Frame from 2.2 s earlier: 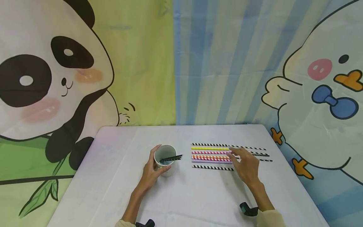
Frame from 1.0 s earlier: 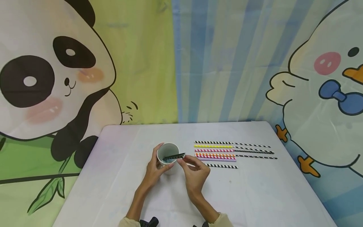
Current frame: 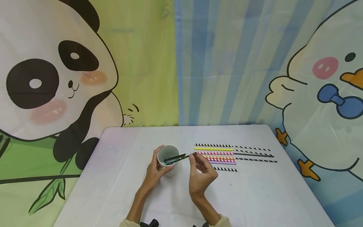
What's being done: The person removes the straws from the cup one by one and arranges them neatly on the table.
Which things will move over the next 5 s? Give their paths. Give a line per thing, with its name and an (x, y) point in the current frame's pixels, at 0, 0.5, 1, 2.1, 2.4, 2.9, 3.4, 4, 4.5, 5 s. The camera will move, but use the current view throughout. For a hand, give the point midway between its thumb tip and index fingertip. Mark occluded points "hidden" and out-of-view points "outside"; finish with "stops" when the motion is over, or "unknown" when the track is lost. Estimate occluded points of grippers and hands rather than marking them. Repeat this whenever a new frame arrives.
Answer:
black straw with white pattern: (181, 159) (195, 154) (211, 150) (235, 151) (244, 153) (255, 157) (260, 161) stops
right hand: (191, 155) (206, 147) (219, 143) (233, 146) (236, 147) (241, 154) (243, 160) (242, 162) stops

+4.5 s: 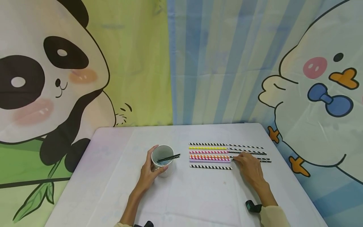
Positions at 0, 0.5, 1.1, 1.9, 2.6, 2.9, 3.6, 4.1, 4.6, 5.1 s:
black straw with white pattern: (169, 158) (169, 158) (169, 158) (169, 158) (169, 158) (169, 158) (169, 157) (176, 158) (195, 153) (216, 149)
right hand: (235, 161) (235, 161) (235, 161) (222, 155) (191, 159) (180, 160) (176, 155) (188, 153) (207, 142) (220, 142)

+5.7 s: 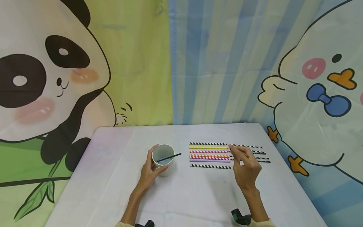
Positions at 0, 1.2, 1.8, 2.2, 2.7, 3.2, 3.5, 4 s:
black straw with white pattern: (237, 153) (255, 165) (253, 164) stops
right hand: (231, 149) (237, 164) (235, 164) (234, 163) (234, 161) (229, 157) (226, 156) (216, 155)

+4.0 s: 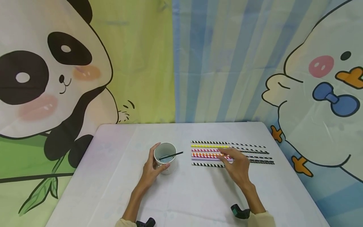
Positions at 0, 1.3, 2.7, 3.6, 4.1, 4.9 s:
plain black straw: (171, 156) (172, 155) (191, 143) (227, 145) (244, 152) (253, 160)
right hand: (218, 154) (180, 154) (203, 133) (224, 139) (231, 149) (235, 161)

